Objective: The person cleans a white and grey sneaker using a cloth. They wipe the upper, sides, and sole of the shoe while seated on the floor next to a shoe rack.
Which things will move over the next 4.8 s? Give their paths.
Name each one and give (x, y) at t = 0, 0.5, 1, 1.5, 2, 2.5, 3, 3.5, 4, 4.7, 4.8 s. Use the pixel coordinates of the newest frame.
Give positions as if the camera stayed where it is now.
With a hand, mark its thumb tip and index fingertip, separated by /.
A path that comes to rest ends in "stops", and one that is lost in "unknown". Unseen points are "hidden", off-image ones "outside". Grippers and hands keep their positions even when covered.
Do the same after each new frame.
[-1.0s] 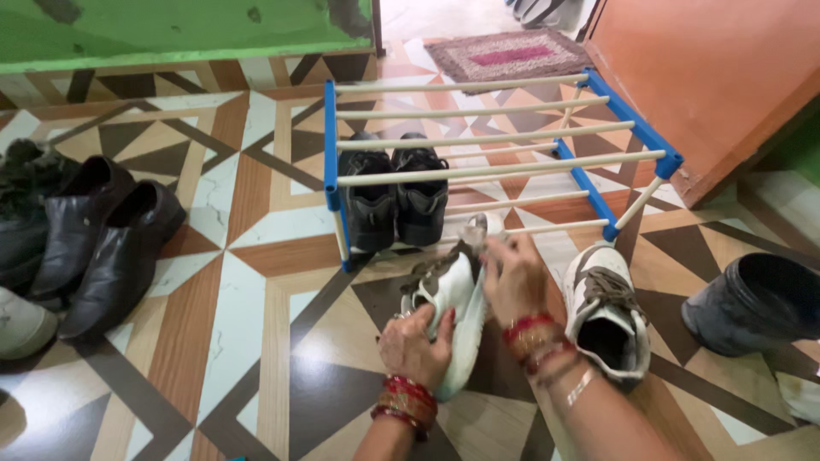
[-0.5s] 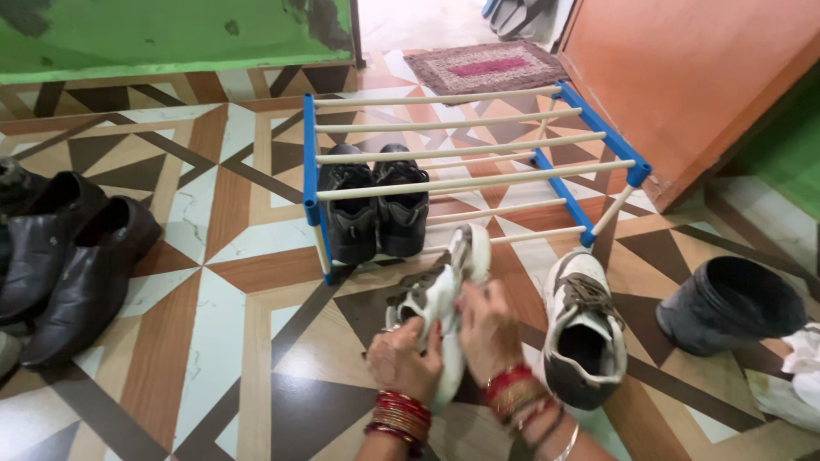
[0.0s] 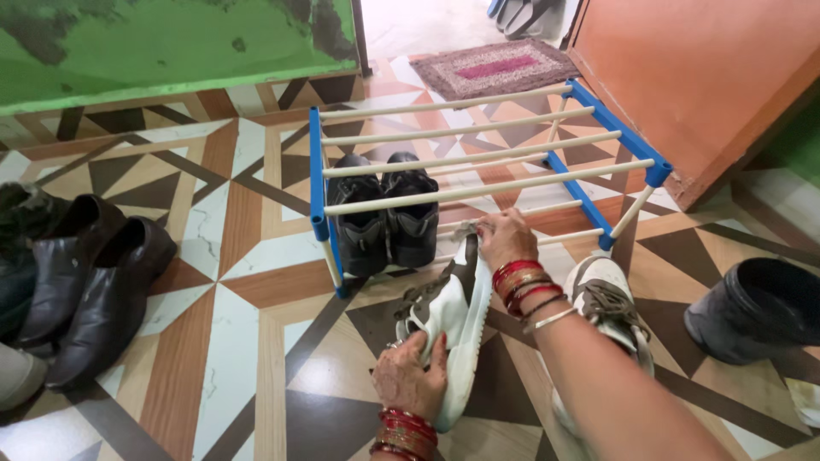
white and grey sneaker: (451, 318) (436, 312) (448, 313) (469, 281) (418, 311) (397, 324) (391, 315) (392, 318) (395, 323) (381, 329) (387, 324)
small grey cleaning cloth: (471, 230) (445, 308) (475, 229) (545, 181) (492, 227) (461, 236) (429, 273) (424, 276) (435, 261) (414, 285) (442, 250)
left hand: (443, 337)/(430, 357) (426, 328)/(414, 344) (440, 335)/(424, 347) (432, 348)/(393, 321) (519, 317)/(443, 207) (498, 297)/(462, 243) (473, 256)/(442, 203) (468, 242)/(440, 208) (481, 247)/(461, 236) (466, 260)/(438, 247) (460, 247)/(440, 227)
right hand: (481, 227)/(481, 225) (456, 321)/(450, 314) (488, 233)/(485, 223) (564, 178)/(545, 175) (497, 233)/(486, 211) (451, 229)/(450, 211) (452, 288)/(417, 250) (437, 283)/(429, 247) (449, 283)/(433, 242) (420, 283)/(412, 248) (431, 249)/(429, 216)

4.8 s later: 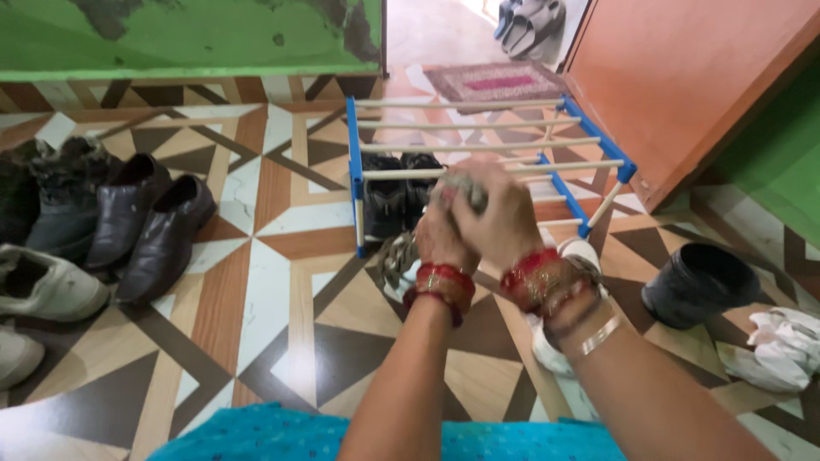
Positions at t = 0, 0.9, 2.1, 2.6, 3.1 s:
small grey cleaning cloth: (461, 192) (455, 183) (452, 163) (440, 194) (444, 171)
left hand: (470, 201)/(454, 186) (500, 232)/(465, 201) (477, 209)/(445, 176) (442, 182)/(448, 179) (481, 222)/(442, 179)
right hand: (454, 190)/(453, 167) (471, 168)/(465, 161) (449, 157)/(463, 158) (443, 191)/(432, 173) (451, 153)/(453, 155)

